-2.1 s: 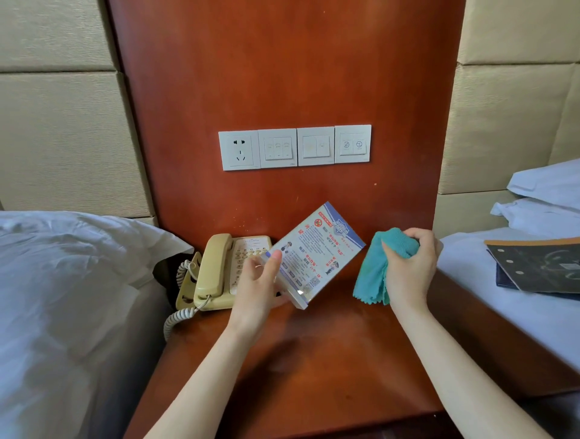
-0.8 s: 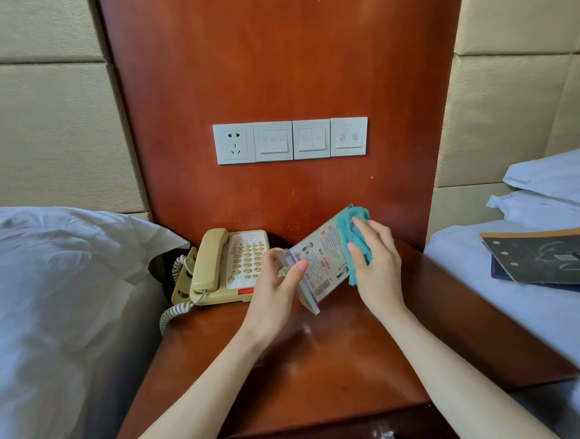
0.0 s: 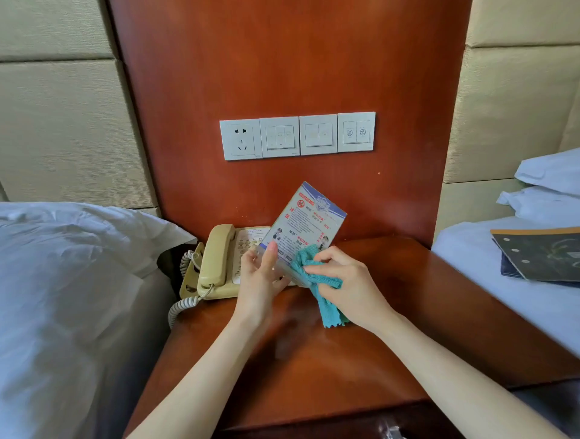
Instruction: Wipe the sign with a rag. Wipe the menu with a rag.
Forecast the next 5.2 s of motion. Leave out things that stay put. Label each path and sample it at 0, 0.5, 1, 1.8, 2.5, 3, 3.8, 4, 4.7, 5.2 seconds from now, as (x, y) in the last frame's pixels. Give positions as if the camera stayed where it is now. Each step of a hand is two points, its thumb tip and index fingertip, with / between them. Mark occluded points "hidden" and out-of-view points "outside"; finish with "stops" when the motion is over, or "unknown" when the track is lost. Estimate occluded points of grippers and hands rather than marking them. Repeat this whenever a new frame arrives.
clear acrylic sign with blue and white notice: (303, 231) (309, 233) (311, 234) (299, 213) (325, 195) (315, 213) (321, 215) stops
teal cleaning rag: (320, 282) (320, 283) (369, 254) (353, 325) stops
dark gray menu with orange border: (542, 255) (542, 255) (542, 255) (542, 255) (542, 255) (542, 255) (542, 255) (542, 255) outside outside
left hand: (276, 242)/(271, 245) (280, 244)/(280, 248) (270, 239)/(276, 240) (269, 239)/(274, 242) (277, 243)/(279, 231) (262, 254)/(276, 248) (264, 256)/(278, 251) (271, 255)/(285, 253) (460, 246)/(465, 245) (546, 273)/(538, 263)
right hand: (317, 284)/(303, 264) (317, 279)/(302, 265) (378, 241)/(370, 226) (334, 260)/(326, 253) (340, 209)/(337, 205) (331, 225)/(329, 223) (350, 217)/(343, 213) (375, 213)/(368, 213) outside outside

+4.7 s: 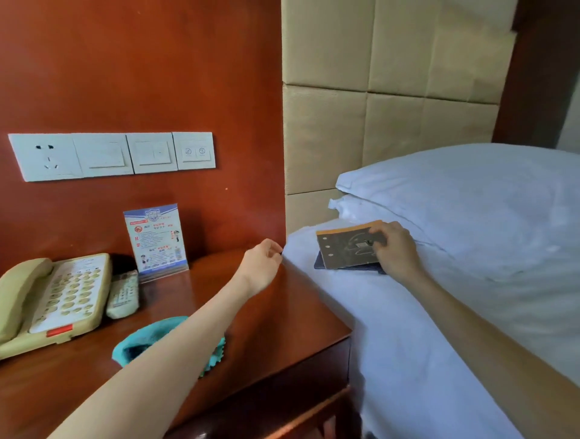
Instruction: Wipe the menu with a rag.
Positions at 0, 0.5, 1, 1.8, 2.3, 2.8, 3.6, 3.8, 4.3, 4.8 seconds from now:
teal cleaning rag: (156, 340) (156, 340) (156, 340) (156, 340) (145, 358) (155, 284) (97, 306) (121, 293) (173, 247) (120, 295)
dark gray menu with orange border: (353, 245) (359, 245) (308, 213) (112, 265) (80, 269) (100, 274) (91, 273) (70, 267) (148, 291) (82, 276)
left hand: (276, 251)/(282, 249) (336, 263)/(336, 255) (253, 238)/(262, 236) (54, 279)/(58, 263) (24, 284)/(22, 267) (44, 282)/(53, 271) (25, 283)/(45, 270) outside/(11, 271) (95, 284)/(106, 269) (20, 290)/(42, 280)
right hand: (381, 245)/(369, 234) (402, 254)/(391, 236) (349, 239)/(350, 217) (167, 285)/(160, 253) (138, 377)/(122, 340) (148, 281)/(141, 262) (124, 307)/(82, 301) (146, 299)/(110, 288) (174, 260)/(175, 234) (141, 304)/(110, 290)

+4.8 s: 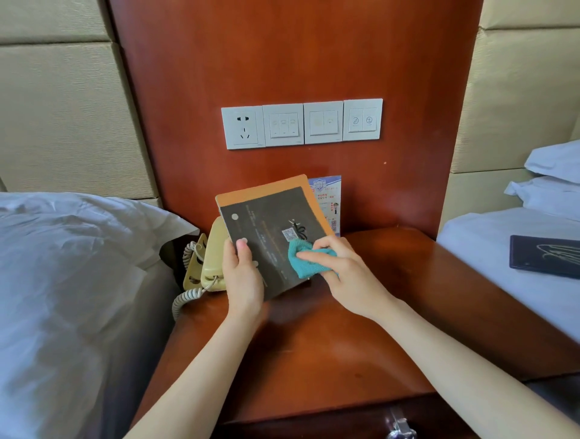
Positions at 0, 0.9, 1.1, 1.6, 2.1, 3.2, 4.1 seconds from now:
teal cleaning rag: (308, 257) (297, 259) (290, 272) (315, 257) (362, 220) (296, 268) (348, 228)
dark gray menu with orange border: (276, 234) (321, 259) (304, 255) (278, 229) (333, 256) (275, 231) (343, 280)
left hand: (240, 239)/(255, 234) (272, 238)/(293, 233) (258, 244)/(277, 245) (230, 239)/(250, 237) (278, 238)/(297, 241) (229, 248)/(248, 243) (296, 248)/(315, 250)
right hand: (322, 269)/(300, 251) (304, 274)/(289, 249) (300, 283)/(278, 264) (325, 267)/(308, 249) (366, 234)/(363, 210) (317, 276)/(291, 266) (356, 240)/(346, 216)

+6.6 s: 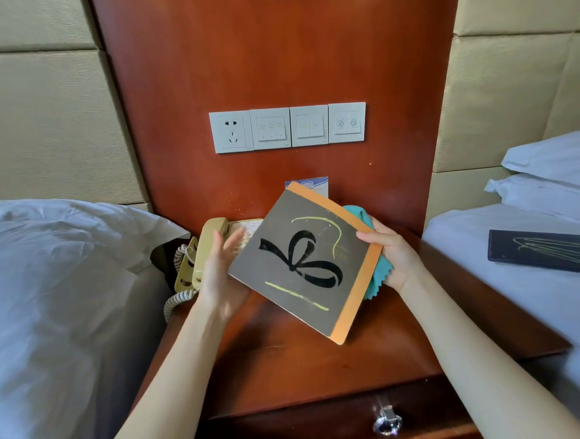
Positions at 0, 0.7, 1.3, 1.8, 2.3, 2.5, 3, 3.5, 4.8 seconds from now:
teal cleaning rag: (378, 260) (386, 235) (279, 278) (339, 246) (352, 266) (351, 259) (356, 245) (291, 270) (288, 268)
dark gray menu with orange border: (308, 262) (288, 257) (264, 224) (269, 239) (281, 235) (285, 226) (284, 221) (248, 222) (276, 238)
left hand: (226, 227)/(252, 230) (267, 251)/(264, 228) (254, 241)/(267, 235) (263, 243)/(265, 224) (262, 245)/(264, 230) (275, 244)/(282, 234) (284, 254)/(279, 239) (263, 250)/(267, 243) (232, 235)/(276, 237)
right hand: (356, 235)/(345, 215) (387, 218)/(395, 207) (292, 286)/(273, 280) (340, 247)/(332, 229) (330, 241)/(333, 236) (336, 235)/(345, 222) (349, 224)/(359, 212) (307, 279)/(280, 262) (306, 284)/(281, 266)

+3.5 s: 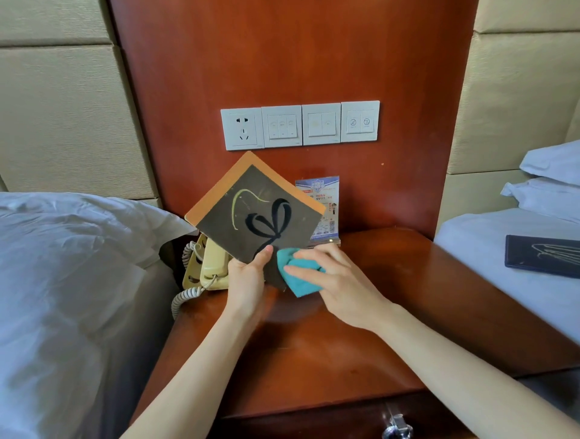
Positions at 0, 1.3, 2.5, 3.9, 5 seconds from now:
teal cleaning rag: (300, 271) (297, 268) (334, 249) (364, 239) (353, 228)
dark gray menu with orange border: (257, 220) (286, 237) (308, 248) (330, 265) (333, 264)
left hand: (272, 249)/(276, 242) (241, 233)/(285, 236) (276, 236)/(306, 239) (303, 250)/(324, 273) (310, 256)/(294, 292)
right hand: (317, 280)/(289, 261) (316, 285)/(290, 266) (348, 266)/(328, 241) (364, 244)/(360, 212) (351, 245)/(349, 211)

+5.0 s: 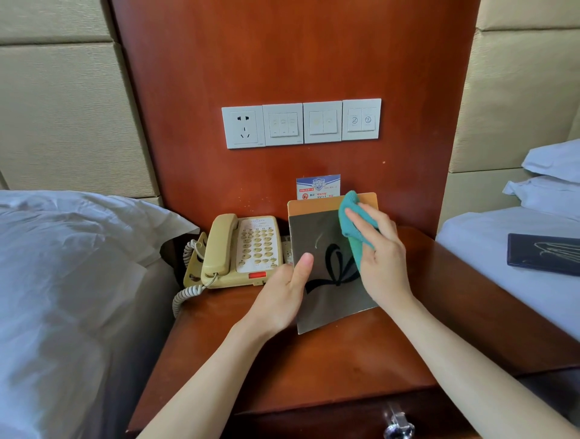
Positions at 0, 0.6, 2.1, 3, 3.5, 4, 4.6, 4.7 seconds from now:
teal cleaning rag: (354, 226) (349, 235) (305, 247) (306, 218) (345, 223) (347, 241) (319, 260) (308, 260)
dark gray menu with orange border: (334, 262) (329, 259) (333, 259) (336, 258) (328, 261) (294, 231) (266, 217) (262, 220)
left hand: (312, 254)/(295, 291) (309, 253)/(293, 288) (320, 286)/(322, 287) (324, 282)/(312, 291) (321, 279)/(307, 293) (298, 257)/(303, 244) (254, 228)/(277, 226) (241, 228)/(276, 228)
right hand: (353, 244)/(350, 209) (354, 247)/(345, 212) (322, 266)/(296, 241) (329, 229)/(296, 209) (353, 229)/(341, 193) (358, 239)/(348, 210) (333, 259)/(308, 237) (323, 267)/(296, 244)

